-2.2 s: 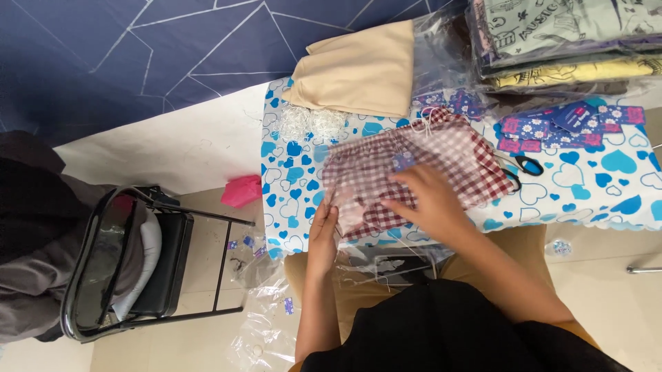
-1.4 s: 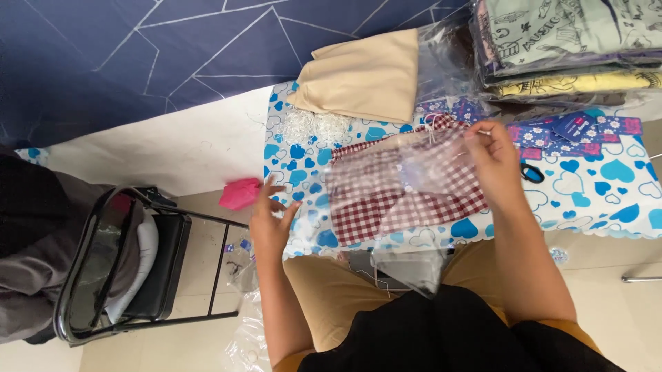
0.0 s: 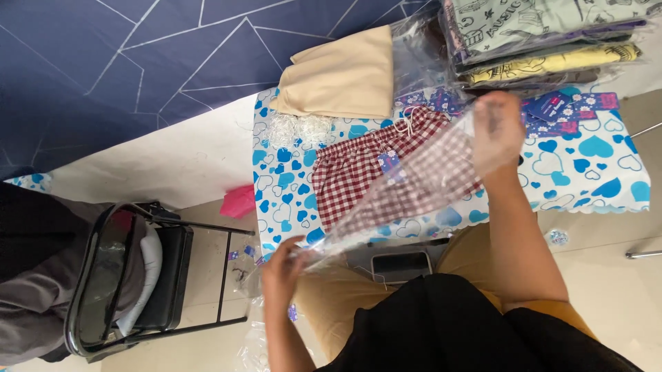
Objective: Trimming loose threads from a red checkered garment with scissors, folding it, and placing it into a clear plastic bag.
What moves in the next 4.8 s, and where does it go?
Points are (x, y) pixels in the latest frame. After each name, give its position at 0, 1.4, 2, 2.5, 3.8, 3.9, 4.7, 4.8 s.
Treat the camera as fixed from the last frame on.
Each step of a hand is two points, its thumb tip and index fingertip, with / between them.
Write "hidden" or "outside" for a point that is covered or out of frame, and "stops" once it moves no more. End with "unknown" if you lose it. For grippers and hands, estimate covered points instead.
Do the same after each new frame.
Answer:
red checkered shorts: (393, 170) (393, 170) (393, 170) (393, 170) (393, 170) (393, 170) (403, 172) (412, 175)
clear plastic bag: (403, 191) (347, 219) (344, 214) (295, 180) (271, 214) (272, 214) (255, 202) (250, 205)
left hand: (310, 256)/(302, 239) (406, 217)/(387, 189) (360, 200)/(362, 195) (274, 183)/(280, 186) (316, 267)/(303, 250) (304, 267)/(303, 254) (268, 257)/(265, 239) (269, 255)/(267, 235)
right hand: (479, 107)/(481, 101) (414, 155)/(410, 145) (408, 158)/(404, 153) (317, 128)/(320, 126) (313, 255)/(317, 250) (317, 275)/(317, 254) (363, 235)/(355, 223) (379, 245)/(371, 234)

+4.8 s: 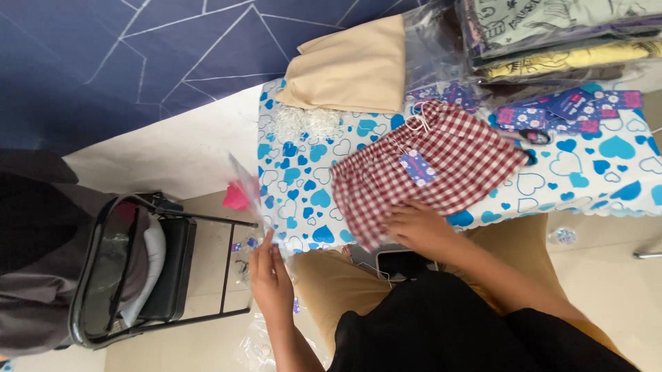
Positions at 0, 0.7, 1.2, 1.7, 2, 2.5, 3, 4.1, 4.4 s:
red checkered shorts: (424, 173) (420, 183) (404, 186) (407, 182) (412, 184) (400, 188) (391, 193) (423, 167) (459, 175)
clear plastic bag: (257, 202) (288, 201) (282, 206) (290, 207) (292, 199) (292, 211) (294, 200) (296, 194) (312, 185)
left hand: (276, 252)/(273, 233) (320, 231)/(321, 228) (329, 216)/(328, 214) (333, 226)/(325, 233) (325, 224)/(321, 222) (320, 224)/(319, 228) (317, 213)/(317, 210) (311, 198)/(315, 184) (346, 192)/(354, 177)
right hand: (388, 243)/(379, 231) (455, 130)/(460, 114) (364, 218)/(378, 168) (415, 163)/(439, 107) (423, 151)/(435, 134) (385, 199)/(393, 145) (372, 212)/(374, 183) (436, 166)/(445, 163) (468, 174)/(454, 164)

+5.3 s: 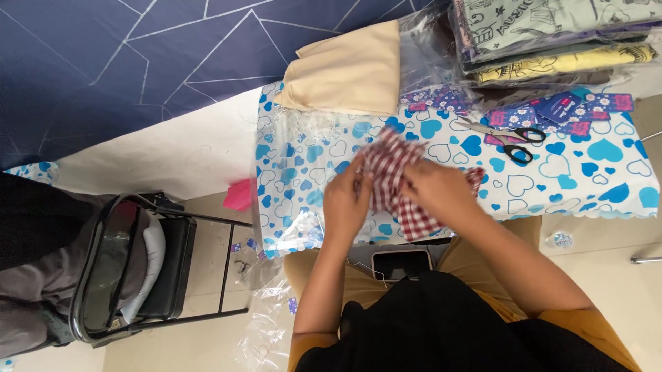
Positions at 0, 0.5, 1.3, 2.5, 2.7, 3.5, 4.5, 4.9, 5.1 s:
red checkered shorts: (405, 184) (402, 195) (393, 197) (387, 187) (389, 190) (385, 185) (389, 204) (383, 199) (381, 199)
clear plastic bag: (310, 176) (313, 174) (308, 180) (305, 183) (306, 184) (306, 185) (311, 194) stops
left hand: (369, 177)/(361, 159) (356, 166)/(349, 150) (366, 181)/(361, 160) (351, 204)/(354, 193) (355, 207)/(357, 195) (351, 205)/(354, 194) (359, 203)/(343, 175) (386, 217)/(373, 184) (390, 220)/(373, 186)
right hand: (404, 188)/(411, 181) (398, 203)/(383, 192) (379, 161)/(380, 161) (390, 238)/(387, 218) (409, 232)/(407, 225) (392, 231)/(389, 222) (375, 171)/(378, 165) (359, 154)/(347, 139) (357, 166)/(344, 149)

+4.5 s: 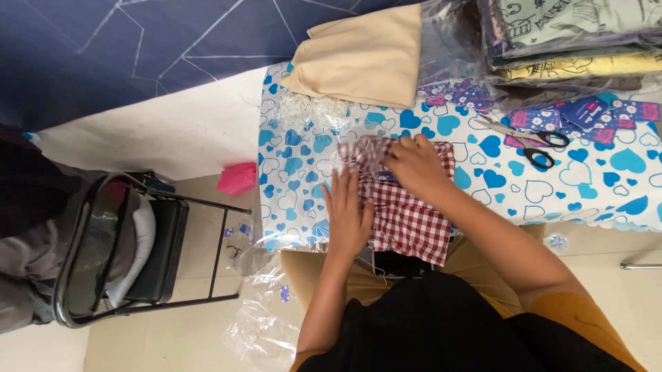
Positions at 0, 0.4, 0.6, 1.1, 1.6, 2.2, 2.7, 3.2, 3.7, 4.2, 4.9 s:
red checkered shorts: (401, 202) (396, 197) (392, 196) (390, 197) (392, 193) (390, 198) (393, 214) (391, 219) (388, 212) (384, 205) (359, 196)
clear plastic bag: (319, 186) (319, 188) (318, 191) (315, 192) (307, 191) (307, 194) (309, 197) (314, 198) (306, 203) stops
left hand: (370, 199)/(356, 168) (398, 215)/(386, 180) (402, 218)/(386, 181) (400, 224)/(387, 184) (370, 208)/(370, 183) (360, 212)/(368, 187) (361, 209)/(368, 184) (376, 216)/(387, 192) (380, 214)/(380, 187) (384, 213)/(386, 188) (384, 222)/(361, 187)
right hand: (387, 165)/(391, 159) (373, 147)/(361, 129) (368, 159)/(355, 140) (380, 166)/(375, 147) (423, 165)/(434, 160) (413, 193)/(409, 181) (412, 190)/(397, 179) (384, 205)/(368, 191) (380, 175)/(372, 157) (405, 194)/(403, 150) (393, 209)/(379, 197)

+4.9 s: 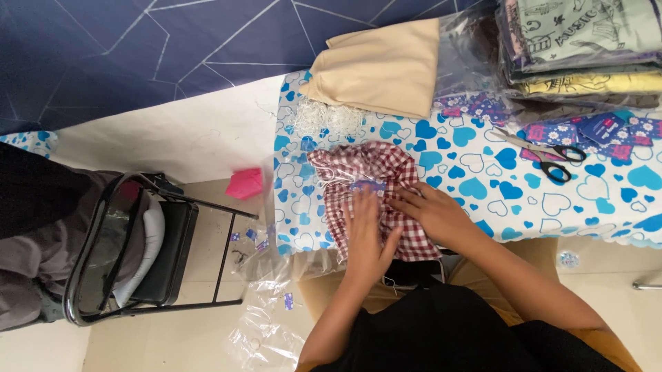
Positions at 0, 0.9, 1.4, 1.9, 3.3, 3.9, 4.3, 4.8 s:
red checkered shorts: (374, 202) (393, 236) (447, 150) (419, 196) (410, 205) (400, 212) (392, 205) (392, 202)
clear plastic bag: (321, 205) (319, 220) (359, 124) (307, 129) (339, 154) (340, 157) (334, 155) (335, 149)
left hand: (400, 228)/(379, 193) (351, 267)/(353, 246) (417, 225)/(380, 127) (348, 196)/(356, 196) (390, 229)/(369, 195) (396, 168)/(394, 138) (407, 169)/(404, 144) (418, 177)/(416, 152)
right hand: (407, 216)/(393, 204) (421, 262)/(406, 252) (455, 255)/(431, 242) (417, 250)/(403, 226) (449, 172)/(459, 163) (425, 181)/(413, 171) (417, 159)/(410, 147) (421, 187)/(412, 170)

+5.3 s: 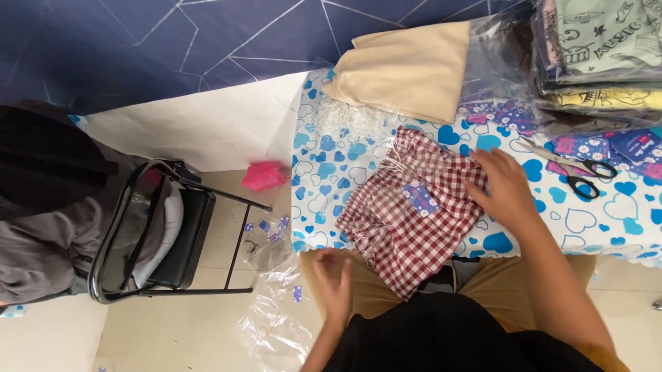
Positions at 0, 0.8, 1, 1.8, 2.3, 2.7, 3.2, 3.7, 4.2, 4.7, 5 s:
red checkered shorts: (412, 209) (420, 226) (417, 209) (428, 201) (442, 201) (440, 172) (442, 209) (440, 206) (417, 189) (431, 238) (434, 245)
clear plastic bag: (362, 160) (386, 139) (392, 127) (413, 134) (417, 147) (417, 142) (417, 156) (416, 169) (406, 174) (420, 225) (427, 236)
left hand: (352, 259)/(337, 247) (354, 234)/(344, 221) (347, 210)/(341, 208) (356, 207)/(347, 190) (375, 211)/(368, 190) (376, 219)/(379, 197) (362, 232)/(366, 210) (398, 225)/(382, 213) (391, 235)/(375, 220) (391, 274)/(387, 250) (389, 277)/(381, 256)
right hand: (464, 183)/(469, 153) (472, 194)/(472, 172) (482, 185)/(483, 178) (499, 182)/(510, 184) (410, 261)/(409, 230) (405, 219)/(392, 189) (435, 237)/(429, 208) (419, 237)/(400, 221) (397, 222)/(384, 209) (414, 281)/(388, 243) (418, 289)/(408, 232)

